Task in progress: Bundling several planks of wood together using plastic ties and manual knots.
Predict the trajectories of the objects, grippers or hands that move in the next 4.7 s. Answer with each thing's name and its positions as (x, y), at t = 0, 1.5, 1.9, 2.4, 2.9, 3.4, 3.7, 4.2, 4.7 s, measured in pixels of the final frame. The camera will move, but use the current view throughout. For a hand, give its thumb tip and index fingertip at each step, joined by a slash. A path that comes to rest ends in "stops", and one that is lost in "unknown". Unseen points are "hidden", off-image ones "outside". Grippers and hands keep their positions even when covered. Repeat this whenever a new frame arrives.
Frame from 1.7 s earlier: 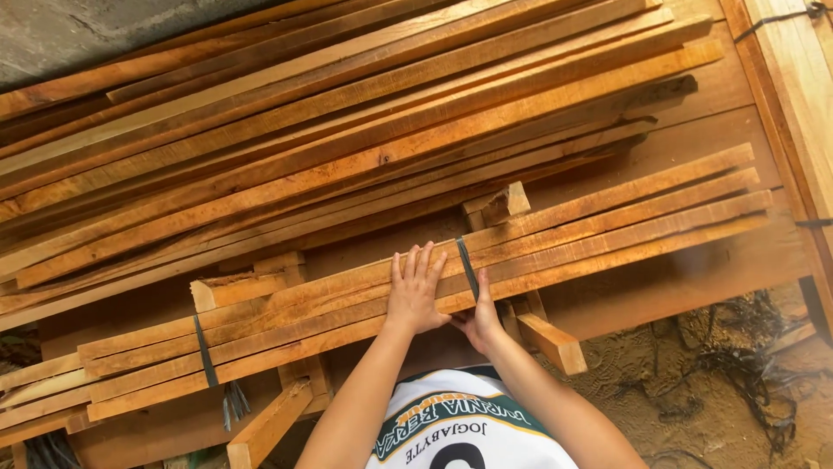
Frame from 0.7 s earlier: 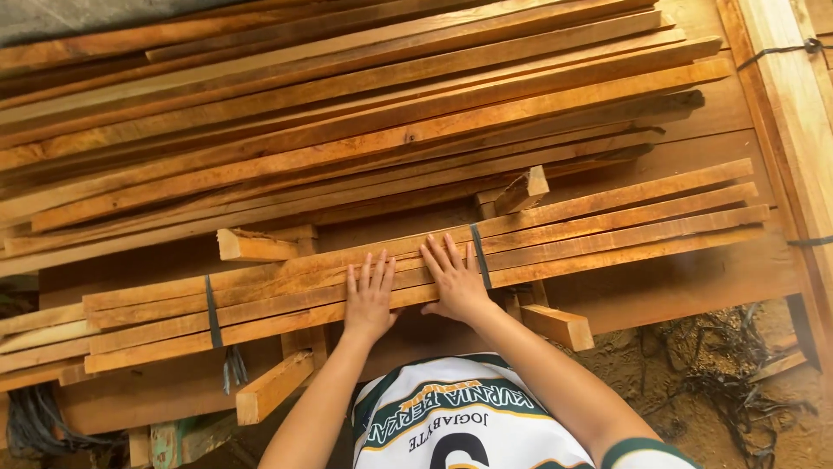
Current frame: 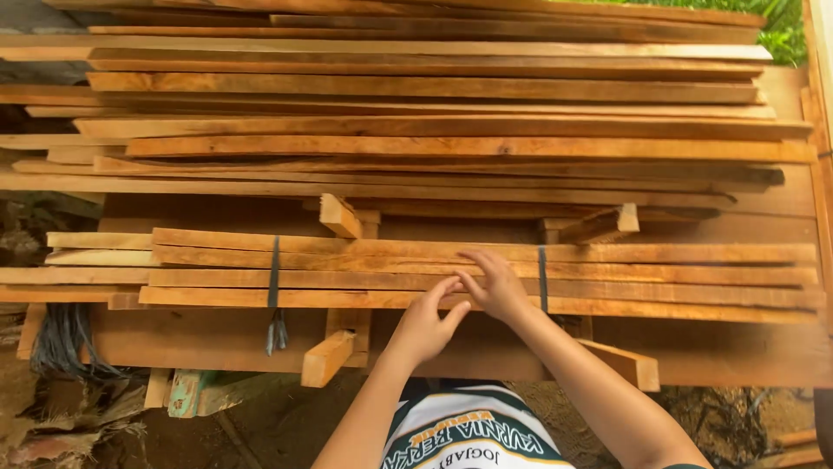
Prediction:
tied bundle of wooden planks: (416, 275) (395, 281) (412, 275) (419, 277) (414, 284) (402, 301) (410, 318) (415, 321) (416, 320)
left hand: (467, 309)/(459, 282) (282, 275)/(285, 294) (281, 347)/(295, 347) (402, 294)/(410, 307) (406, 303)/(419, 310) (405, 334)/(408, 318) (441, 366)/(443, 364) (448, 338)/(447, 300) (503, 303)/(473, 301)
right hand: (459, 277)/(457, 254) (342, 280)/(340, 272) (475, 316)/(479, 300) (439, 271)/(467, 247) (442, 272)/(453, 262) (442, 326)/(450, 284) (449, 345)/(455, 300) (486, 344)/(507, 306) (524, 363)/(511, 366)

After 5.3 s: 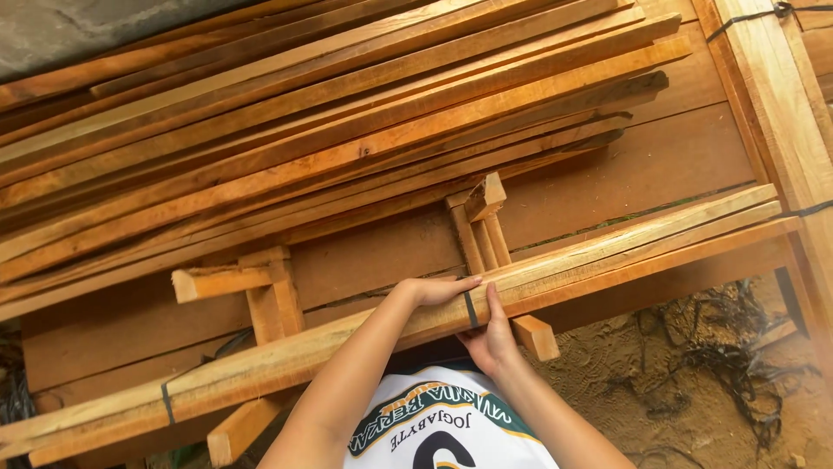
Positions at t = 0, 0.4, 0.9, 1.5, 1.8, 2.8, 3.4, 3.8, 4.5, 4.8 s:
tied bundle of wooden planks: (351, 345) (348, 343) (355, 350) (350, 344) (348, 348) (350, 343) (355, 316) stops
left hand: (488, 278)/(460, 286) (471, 268)/(460, 289) (455, 280)/(443, 295) (382, 318)/(379, 316) (387, 361)/(372, 312) (342, 336)/(396, 368) (363, 319)/(371, 325) (394, 328)/(399, 333) (445, 310)/(406, 270) (380, 272)/(360, 262)
right hand: (495, 267)/(473, 295) (492, 287)/(474, 297) (495, 299)/(480, 307) (463, 329)/(453, 344) (420, 316)/(421, 298) (371, 311)/(406, 306) (373, 313)/(392, 272) (462, 329)/(457, 345) (494, 272)/(483, 288) (496, 272)/(483, 289)

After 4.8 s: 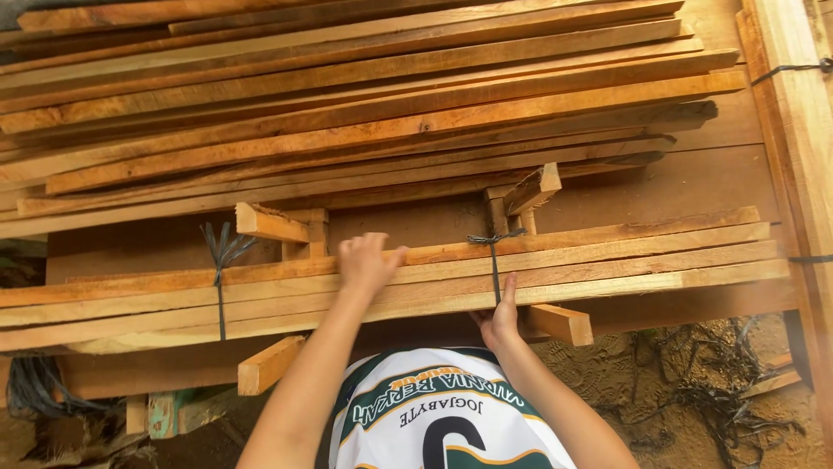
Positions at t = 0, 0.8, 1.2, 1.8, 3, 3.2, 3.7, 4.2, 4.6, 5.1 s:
tied bundle of wooden planks: (377, 284) (353, 291) (344, 299) (346, 291) (369, 290) (368, 284) (400, 311) (516, 337) (643, 349) (654, 310)
left hand: (404, 251)/(385, 240) (331, 327)/(352, 340) (297, 286)/(330, 296) (292, 285)/(326, 298) (342, 313)/(351, 302) (327, 319)/(336, 308) (310, 310)/(321, 300) (360, 293)/(372, 285) (511, 272)/(517, 270) (602, 251)/(600, 252)
right hand: (518, 265)/(498, 283) (369, 276)/(373, 262) (306, 275)/(356, 266) (314, 265)/(345, 263) (436, 233)/(462, 242) (447, 230)/(474, 229) (573, 304)/(587, 266) (776, 425)/(757, 378) outside/(807, 443) (792, 426)/(752, 422)

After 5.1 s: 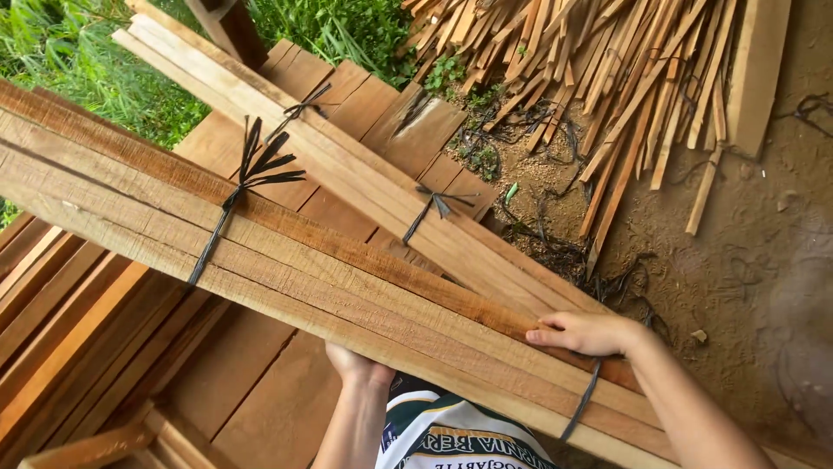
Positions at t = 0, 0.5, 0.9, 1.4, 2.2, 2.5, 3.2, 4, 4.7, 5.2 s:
tied bundle of wooden planks: (384, 313) (346, 227) (349, 229) (356, 222) (375, 181) (339, 157) (368, 154) (360, 168) (341, 168) (325, 166)
left hand: (295, 314)/(306, 309) (295, 288)/(307, 284) (306, 231)/(317, 230) (297, 215)/(301, 218) (432, 276)/(435, 282) (470, 283)/(463, 295) (479, 274)/(465, 292) (469, 275)/(455, 293) (479, 279)/(467, 297) (477, 288)/(465, 302)
right hand: (530, 336)/(537, 339) (444, 250)/(456, 265) (430, 259)/(446, 282) (440, 253)/(453, 273) (506, 236)/(511, 240) (548, 272)/(553, 283) (542, 280)/(545, 295) (535, 275)/(544, 288) (527, 277)/(529, 296) (527, 275)/(527, 287)

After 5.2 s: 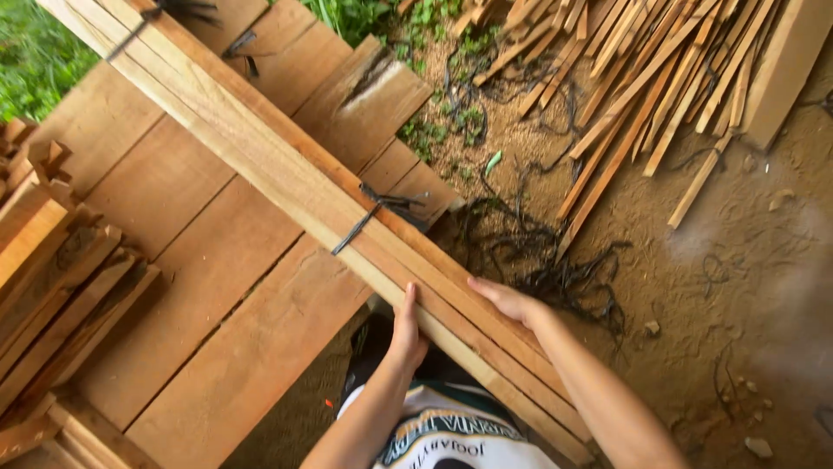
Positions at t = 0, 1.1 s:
tied bundle of wooden planks: (247, 130) (275, 141)
left hand: (411, 280)/(403, 288) (308, 174)/(289, 181)
right hand: (462, 273)/(467, 279) (336, 173)/(357, 164)

